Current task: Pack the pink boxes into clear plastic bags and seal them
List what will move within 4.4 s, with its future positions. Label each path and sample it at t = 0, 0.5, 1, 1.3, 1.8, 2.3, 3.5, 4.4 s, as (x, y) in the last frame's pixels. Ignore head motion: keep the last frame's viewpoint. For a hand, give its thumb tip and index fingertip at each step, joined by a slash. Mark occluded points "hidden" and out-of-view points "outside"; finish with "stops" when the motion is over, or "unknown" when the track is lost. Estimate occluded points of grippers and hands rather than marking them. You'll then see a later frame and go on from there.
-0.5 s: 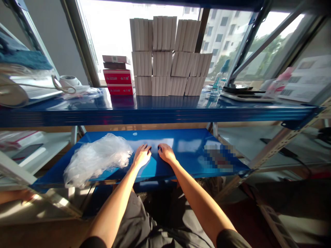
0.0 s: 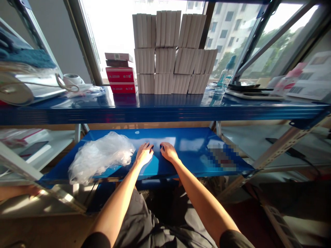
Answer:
left hand: (151, 149)/(154, 145) (151, 149)/(154, 145) (151, 149)/(154, 145) (151, 149)/(153, 145) (151, 149)/(153, 145) (151, 149)/(153, 145) (151, 150)/(153, 145) (153, 161)/(155, 156)
right hand: (163, 148)/(159, 144) (162, 147)/(159, 145) (163, 147)/(159, 145) (163, 147)/(159, 144) (163, 148)/(159, 144) (163, 148)/(159, 144) (163, 148)/(159, 145) (161, 153)/(157, 151)

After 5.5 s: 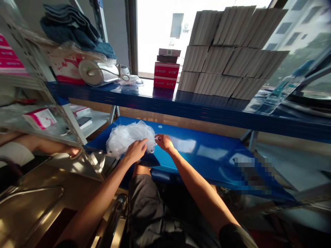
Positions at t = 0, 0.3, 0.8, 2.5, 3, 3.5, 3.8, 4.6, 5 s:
clear plastic bag: (154, 140) (156, 131) (179, 139) (182, 151) (183, 152) (186, 156) (185, 155) (187, 157) (187, 157)
left hand: (145, 145)/(147, 142) (146, 143)/(148, 137) (163, 141)/(165, 140) unknown
right hand: (156, 140)/(154, 136) (159, 127)/(159, 130) (182, 127)/(182, 126) (186, 159)/(186, 155) (184, 153)/(181, 151) (182, 157)/(183, 151) (182, 161)/(183, 153) (185, 145)/(184, 144) (189, 134)/(191, 141)

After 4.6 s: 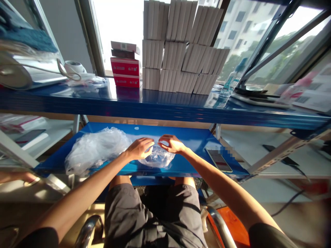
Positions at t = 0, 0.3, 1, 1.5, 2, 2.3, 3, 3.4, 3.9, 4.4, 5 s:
pink box: (125, 47) (125, 47) (122, 47) (119, 47) (113, 37) (140, 62) (159, 151) (162, 156) (164, 163) (158, 153) (155, 150)
left hand: (151, 148)/(155, 146) (155, 133)/(160, 135) (128, 51)/(131, 44) (120, 68)/(114, 43) (117, 61)/(106, 30) (114, 60)/(109, 35) (146, 154)/(142, 142) (146, 161)/(142, 148) (144, 169)/(146, 160) (145, 162)/(139, 152) (148, 155)/(143, 148)
right hand: (159, 145)/(158, 144) (156, 134)/(160, 142) (150, 66)/(150, 74) (124, 54)/(122, 32) (121, 36)/(118, 37) (169, 53)/(174, 37) (174, 152)/(175, 148) (175, 160)/(177, 151) (175, 169)/(179, 159) (175, 159)/(177, 155) (162, 157)/(165, 150)

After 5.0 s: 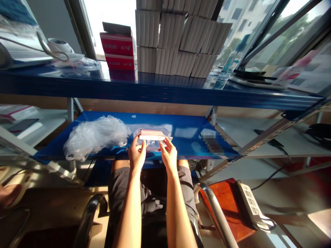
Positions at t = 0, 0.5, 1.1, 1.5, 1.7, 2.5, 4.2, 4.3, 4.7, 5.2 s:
pink box: (152, 135) (150, 136) (150, 136) (150, 139) (150, 142) (148, 145) (149, 142) (149, 142) (150, 142) (159, 140)
clear plastic bag: (153, 143) (153, 138) (152, 136) (151, 134) (151, 140) (149, 143) (149, 142) (149, 142) (150, 141) (159, 139)
left hand: (145, 140)/(140, 134) (135, 139)/(133, 135) (138, 130)/(137, 131) (146, 119)/(146, 113) (157, 134)/(158, 127) (155, 133)/(155, 130) unknown
right hand: (159, 142)/(162, 136) (169, 140)/(172, 137) (167, 127)/(167, 129) (160, 118)/(159, 118) (155, 129)/(152, 130) (151, 138)/(154, 129) (150, 135)/(154, 140) (150, 135)/(154, 139) (150, 134)/(155, 139) (158, 132)/(162, 136)

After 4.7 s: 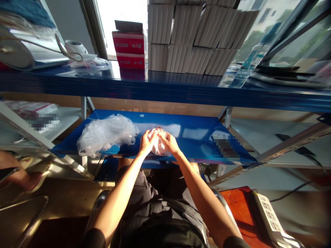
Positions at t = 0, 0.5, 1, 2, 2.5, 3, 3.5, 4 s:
pink box: (158, 142) (167, 141) (198, 129) (203, 125) stops
clear plastic bag: (158, 141) (167, 140) (197, 128) (203, 123) stops
clear plastic bag: hidden hidden hidden hidden hidden (125, 135) (132, 124) (149, 129)
left hand: (156, 133)/(153, 131) (164, 131)/(162, 130) (189, 126)/(188, 120) (198, 136)/(200, 131) (151, 131)/(153, 130) (114, 138)/(118, 132) (121, 134)/(129, 132) (144, 142)/(142, 128)
right hand: (158, 134)/(163, 140) (166, 133)/(171, 137) (201, 132)/(204, 124) (208, 126)/(205, 123) (162, 130)/(160, 127) (124, 134)/(127, 133) (141, 119)/(139, 115) (163, 135)/(158, 131)

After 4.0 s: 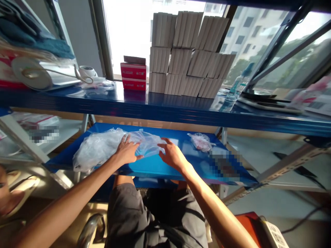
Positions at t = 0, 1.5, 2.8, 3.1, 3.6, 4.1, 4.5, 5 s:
clear plastic bag: (147, 144) (154, 161) (157, 163) (157, 161) (156, 160) (154, 163) stops
left hand: (142, 157)/(141, 143) (145, 160)/(146, 156) (147, 160)/(145, 159) (145, 161)/(152, 155) (147, 161)/(153, 153) (155, 140)/(162, 140) (115, 61)/(123, 62) (126, 77)/(122, 57)
right hand: (161, 151)/(156, 146) (160, 168)/(158, 167) unknown

